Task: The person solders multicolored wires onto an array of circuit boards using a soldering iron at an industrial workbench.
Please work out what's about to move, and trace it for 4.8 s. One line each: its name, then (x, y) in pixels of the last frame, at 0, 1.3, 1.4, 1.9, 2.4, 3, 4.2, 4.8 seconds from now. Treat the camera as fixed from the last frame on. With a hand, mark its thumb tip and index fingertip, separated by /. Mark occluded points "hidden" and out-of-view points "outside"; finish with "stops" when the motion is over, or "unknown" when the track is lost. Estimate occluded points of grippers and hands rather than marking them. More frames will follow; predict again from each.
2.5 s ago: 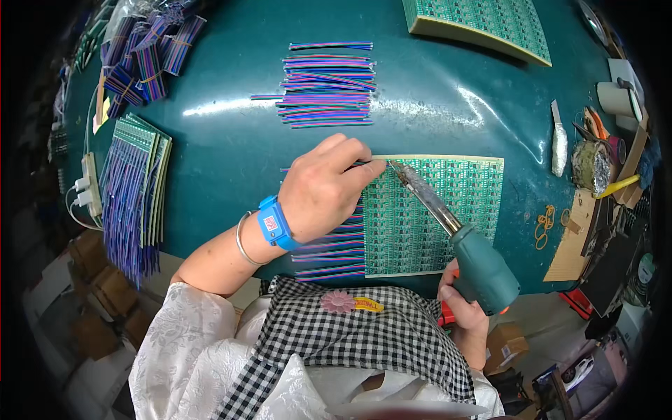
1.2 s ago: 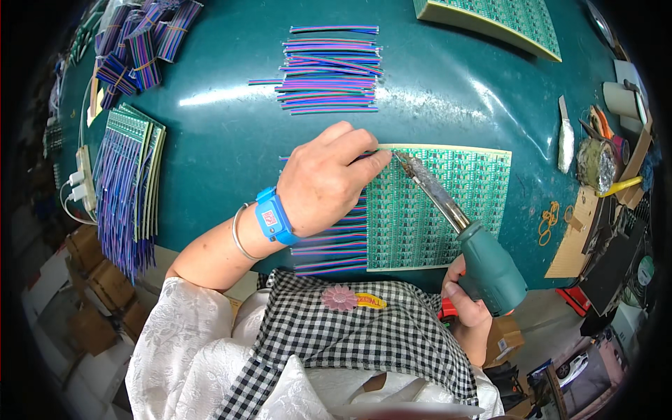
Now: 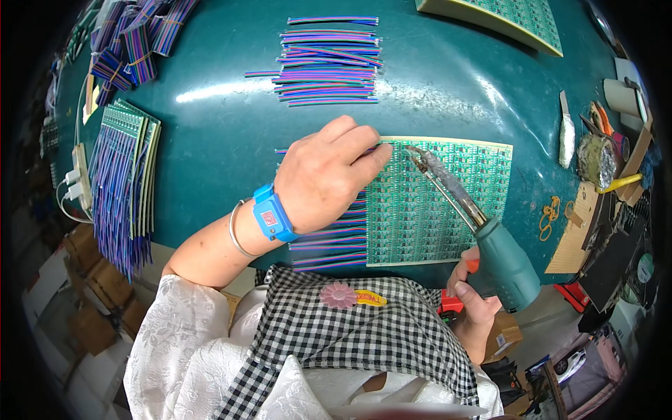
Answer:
green soldering gun: (495, 245) (575, 274) (596, 289) (608, 264) (575, 285) (526, 244) (478, 252) (480, 253)
multicolored ribbon wire: hidden hidden hidden hidden (357, 126) (365, 97) (347, 158) (347, 158)
left hand: (358, 166)/(385, 148) (355, 162)/(383, 149) (352, 160)/(378, 147) (327, 107)/(322, 100) (383, 131)/(393, 121) (401, 105)/(437, 81) (354, 169)/(387, 158) (355, 170)/(391, 157)
right hand: (457, 287)/(466, 257) (527, 302)/(549, 259) (549, 306)/(573, 269) (571, 269)/(590, 248) (520, 319)/(554, 274) (478, 294)/(500, 244) (438, 295)/(449, 253) (439, 299)/(453, 252)

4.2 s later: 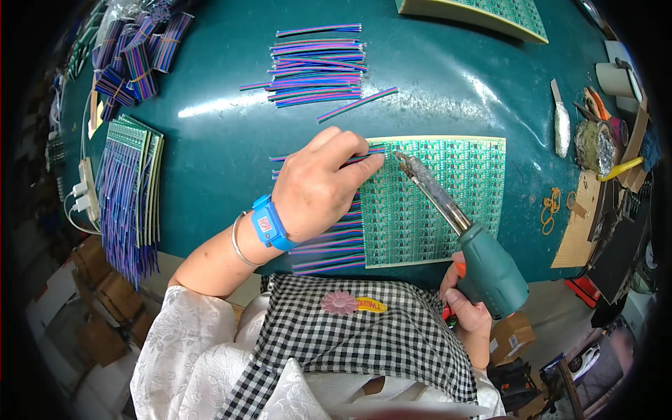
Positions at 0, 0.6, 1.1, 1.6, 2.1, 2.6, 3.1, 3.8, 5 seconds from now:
green soldering gun: (480, 250) (481, 251) (479, 249) (476, 250) (484, 256) (497, 254) (482, 257) (486, 255) (479, 259)
right hand: (441, 296)/(451, 253) (443, 299)/(454, 252) (441, 294)/(448, 284) (440, 292)/(447, 280) (437, 292)/(449, 280) (445, 298)/(453, 279) (441, 294)/(449, 280) (447, 294)/(454, 281) (442, 294)/(447, 282)

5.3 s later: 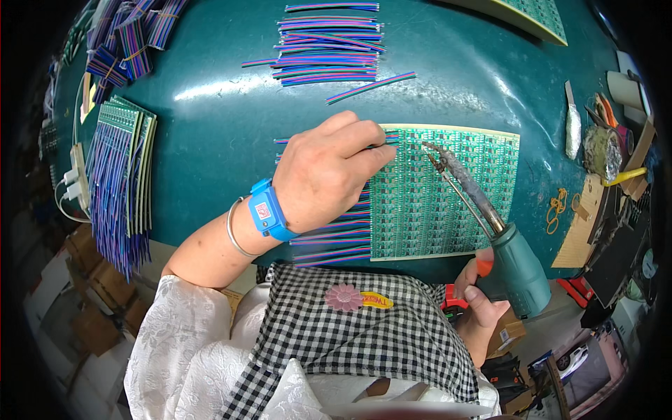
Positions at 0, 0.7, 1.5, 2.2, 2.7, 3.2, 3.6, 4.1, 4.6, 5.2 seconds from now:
green soldering gun: (510, 248) (527, 245) (486, 259) (470, 257) (482, 257) (489, 256) (480, 254) (491, 253) stops
multicolored ribbon wire: (372, 87) (369, 82) (338, 151) stops
left hand: (360, 162)/(390, 150) (386, 81)/(384, 69) (363, 161)/(391, 152) (371, 169)/(388, 157) (360, 171)/(390, 154) (359, 173)/(389, 155) (363, 174)/(389, 155) (369, 176)/(386, 157) (360, 176)/(389, 157) (361, 176)/(389, 158)
right hand: (465, 292)/(480, 242) (484, 293)/(499, 238) (446, 296)/(451, 283) (432, 288)/(445, 277) (436, 289)/(445, 280) (439, 288)/(449, 282) (441, 290)/(447, 276) (452, 290)/(460, 272) (452, 295)/(463, 256) (455, 291)/(466, 272)

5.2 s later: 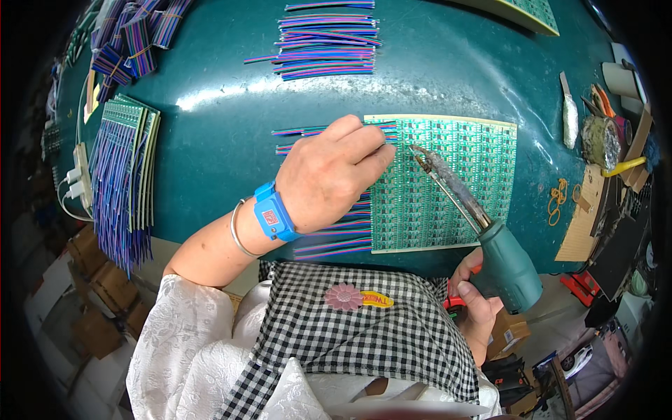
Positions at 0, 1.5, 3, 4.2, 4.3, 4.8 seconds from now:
green soldering gun: (499, 245) (526, 235) (480, 256) (485, 253) (481, 254) (492, 253)
left hand: (361, 168)/(388, 150) (353, 133)/(367, 129) (359, 167)/(387, 157) (368, 175)/(389, 157) stops
right hand: (458, 284)/(468, 266) (483, 286)/(497, 232) (439, 291)/(445, 283) (443, 288)/(451, 279) (443, 288)/(450, 278) (453, 292)/(459, 276)

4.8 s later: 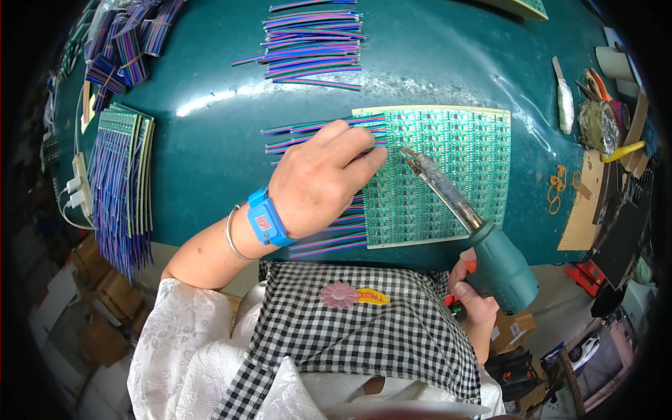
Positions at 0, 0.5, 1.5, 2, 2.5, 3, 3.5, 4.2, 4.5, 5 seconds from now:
green soldering gun: (492, 246) (478, 247) (500, 242) (497, 244) (499, 242) (550, 242) (615, 284) (515, 256) (487, 257) (477, 251)
multicolored ribbon wire: (317, 83) (317, 83) (317, 83) (317, 83) (317, 83) (317, 83) (303, 81) (340, 162) (334, 164) (335, 166)
left hand: (357, 173)/(379, 152) (354, 173)/(381, 153) (361, 176)/(378, 155) (359, 175)/(378, 154) (363, 177)/(378, 156) (350, 175)/(375, 157) (320, 86)/(315, 77) (353, 174)/(381, 160) (354, 176)/(379, 161) (361, 178)/(379, 164)
right hand: (454, 286)/(459, 270) (442, 284)/(450, 274) (458, 286)/(470, 258) (457, 290)/(463, 251) (457, 290)/(466, 246) (502, 286)/(518, 235) (579, 298)/(602, 264) (478, 298)/(494, 251) (449, 296)/(458, 259) (434, 291)/(442, 283)

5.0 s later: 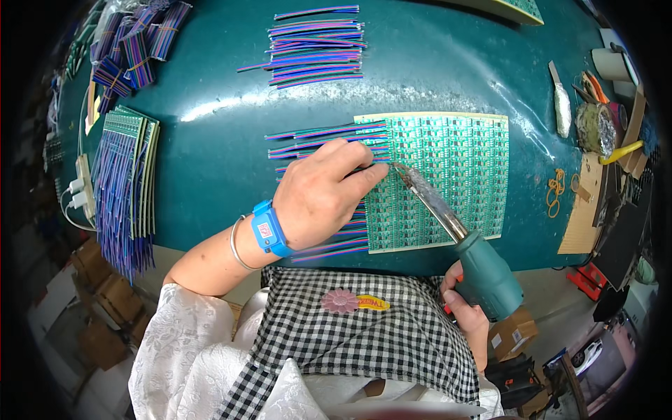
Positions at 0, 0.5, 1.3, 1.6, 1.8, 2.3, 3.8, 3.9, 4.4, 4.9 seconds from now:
green soldering gun: (478, 256) (488, 259) (488, 258) (494, 255) (494, 255) (493, 253) (494, 257) (496, 258) (489, 253) (494, 252)
right hand: (436, 297)/(443, 289) (449, 295)/(459, 276) (446, 298)/(457, 271) (451, 301)/(460, 266) (452, 301)/(461, 262) (451, 298)/(461, 262) (453, 301)/(464, 264) (453, 303)/(464, 260) (449, 296)/(461, 265) (455, 295)/(464, 257)

